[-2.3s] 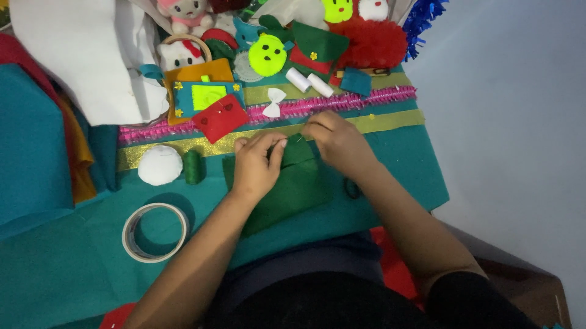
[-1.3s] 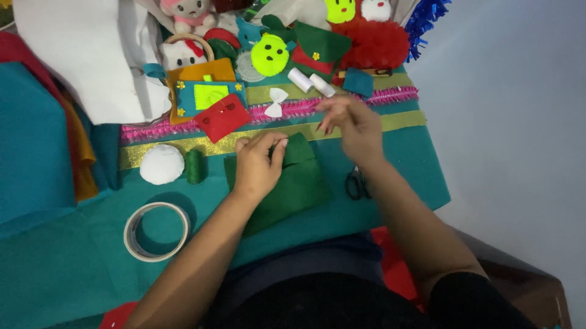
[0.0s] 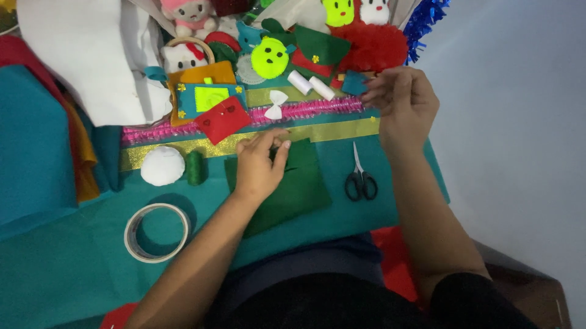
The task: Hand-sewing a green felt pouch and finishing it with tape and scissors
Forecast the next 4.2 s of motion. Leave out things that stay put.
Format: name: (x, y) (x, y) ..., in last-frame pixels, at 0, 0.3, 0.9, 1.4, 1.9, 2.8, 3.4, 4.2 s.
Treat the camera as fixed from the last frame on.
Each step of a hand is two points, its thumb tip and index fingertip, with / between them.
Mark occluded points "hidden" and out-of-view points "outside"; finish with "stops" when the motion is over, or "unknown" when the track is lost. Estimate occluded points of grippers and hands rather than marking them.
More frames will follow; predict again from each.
sewing needle with thread: hidden hidden (311, 141) (309, 143) (305, 142) (300, 137) (303, 143) hidden
left hand: (287, 144)/(286, 136) (299, 153)/(296, 129) (298, 142)/(303, 138) (298, 140)/(303, 138) (300, 142)/(303, 141) (295, 138)/(298, 137) (297, 145)/(298, 143) (292, 140)/(295, 138)
right hand: (409, 76)/(384, 75) (406, 94)/(375, 92) (321, 147)/(317, 150) (316, 148)/(309, 150) (310, 146)/(311, 150) (299, 161)/(309, 151) (294, 131)/(297, 134) (322, 120)/(311, 118)

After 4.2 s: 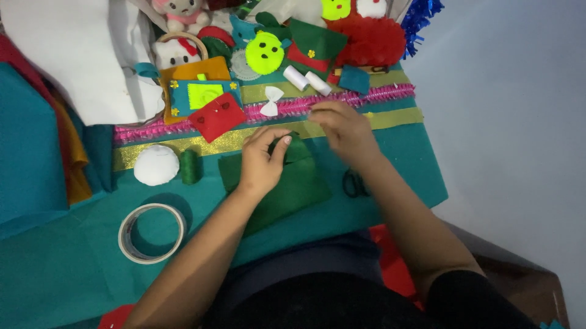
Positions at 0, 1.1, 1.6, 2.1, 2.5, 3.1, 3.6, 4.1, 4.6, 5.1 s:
black-handled scissors: (353, 181) (353, 181) (353, 181) (353, 181) (353, 181) (361, 175) (352, 166) (334, 167) (342, 164) (333, 164)
left hand: (288, 137)/(291, 135) (288, 137)/(292, 134) (289, 137)/(292, 134) (287, 136)/(293, 135) (288, 136)/(291, 134) (288, 142)/(302, 140) (295, 153)/(313, 133) (295, 149)/(315, 128) (296, 148)/(316, 126) (298, 147)/(317, 123)
right hand: (318, 117)/(308, 114) (309, 124)/(301, 129) (308, 123)/(304, 119) (399, 75)/(381, 70) (391, 71)/(374, 68) (361, 188)/(381, 194) (347, 182)/(347, 173) (328, 181)/(332, 177) (336, 179)/(341, 178) (328, 177)/(332, 176)

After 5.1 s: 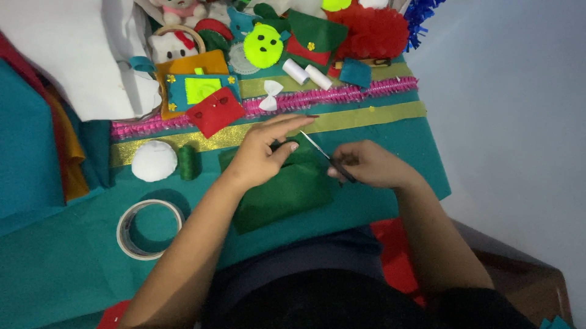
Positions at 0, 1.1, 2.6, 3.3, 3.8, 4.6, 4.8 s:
black-handled scissors: (331, 160) (342, 143) (340, 150) stops
left hand: (296, 143)/(316, 118) (304, 142)/(317, 120) (246, 175)/(226, 149) (226, 163)/(230, 151) (217, 171)/(233, 152) (222, 153)/(224, 147) (217, 154)/(222, 150)
right hand: (328, 173)/(332, 172) (353, 149)/(359, 146) (301, 157)/(314, 151) (301, 150)/(298, 157) (342, 141)/(330, 138) (310, 137)/(313, 133) (312, 149)/(313, 146)

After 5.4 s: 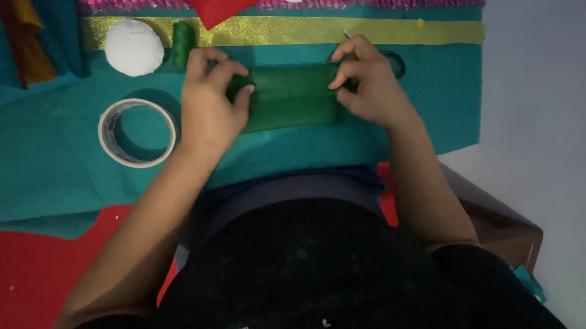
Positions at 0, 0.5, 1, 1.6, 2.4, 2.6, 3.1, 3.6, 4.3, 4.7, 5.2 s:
green felt pouch: (287, 98) (284, 100) (284, 102) (283, 98) (281, 98) (280, 95) (285, 80) stops
black-handled scissors: (378, 59) (378, 59) (378, 59) (378, 59) (378, 59) (378, 59) (378, 59) (380, 58) (369, 97) (333, 139) (337, 131)
roll of white tape: (137, 133) (137, 133) (137, 133) (137, 133) (137, 133) (137, 133) (137, 133) (140, 133) (289, 112) (299, 108) (307, 126)
left hand: (247, 86)/(242, 73) (258, 85)/(275, 69) (278, 90)/(289, 88) (311, 136)/(306, 95) (308, 130)/(306, 96) (306, 128)/(296, 105) (267, 149)/(245, 106) (175, 143)/(165, 153) (283, 145)/(291, 150) (298, 135)/(273, 71) (297, 107)/(296, 101)
right hand: (335, 86)/(336, 93) (308, 88)/(314, 84) (300, 94)/(293, 79) outside unknown

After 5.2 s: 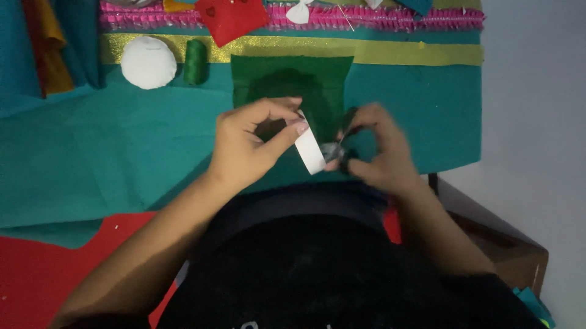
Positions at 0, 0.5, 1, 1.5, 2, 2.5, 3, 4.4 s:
black-handled scissors: (340, 149) (356, 146) (346, 146) (349, 144) (351, 140) (404, 101) stops
roll of white tape: (310, 143) (301, 159) (303, 165) (304, 166) (303, 167) (302, 162) (318, 139) (465, 70)
small piece of white tape: hidden hidden hidden hidden hidden (303, 112) (312, 116) (321, 145)
left hand: (301, 125)/(301, 119) (306, 131)/(303, 134) (313, 136)/(307, 139) (317, 136)/(309, 138) (311, 129)/(303, 132) (299, 108)/(302, 122) (309, 115)/(301, 117) (320, 151)/(306, 121)
right hand: (331, 162)/(346, 127) (370, 162)/(364, 132) (359, 164)/(353, 136) (363, 162)/(356, 135) (363, 159)/(354, 129) (414, 126)/(423, 101) (312, 173)/(310, 161) (329, 139)/(325, 145)

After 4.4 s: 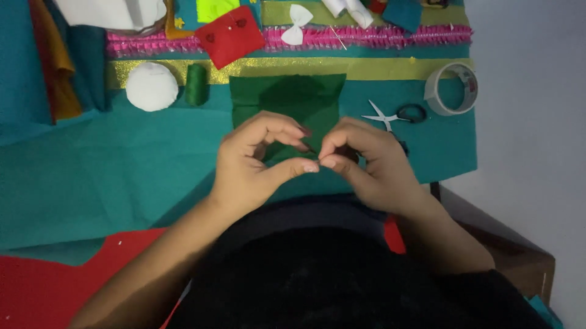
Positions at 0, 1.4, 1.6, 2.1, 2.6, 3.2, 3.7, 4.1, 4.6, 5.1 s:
small piece of white tape: (318, 162) (315, 135) (317, 137) (309, 131) (310, 132) (312, 127) (285, 110) (318, 137) (328, 132) (321, 141)
left hand: (317, 167)/(302, 139) (309, 138)/(308, 137) (308, 138)/(309, 138) (307, 138)/(311, 131) (306, 139)/(314, 129) (298, 130)/(308, 132) (274, 114)/(282, 118) (311, 140)/(319, 134) (310, 159)/(330, 131) (314, 146)/(311, 119)
right hand: (325, 156)/(322, 161) (324, 136)/(322, 131) (329, 136)/(327, 128) (321, 137)/(314, 129) (320, 136)/(318, 125) (328, 134)/(326, 124) (346, 135)/(344, 127) (322, 141)/(320, 137) (324, 144)/(324, 137) (335, 150)/(328, 153)

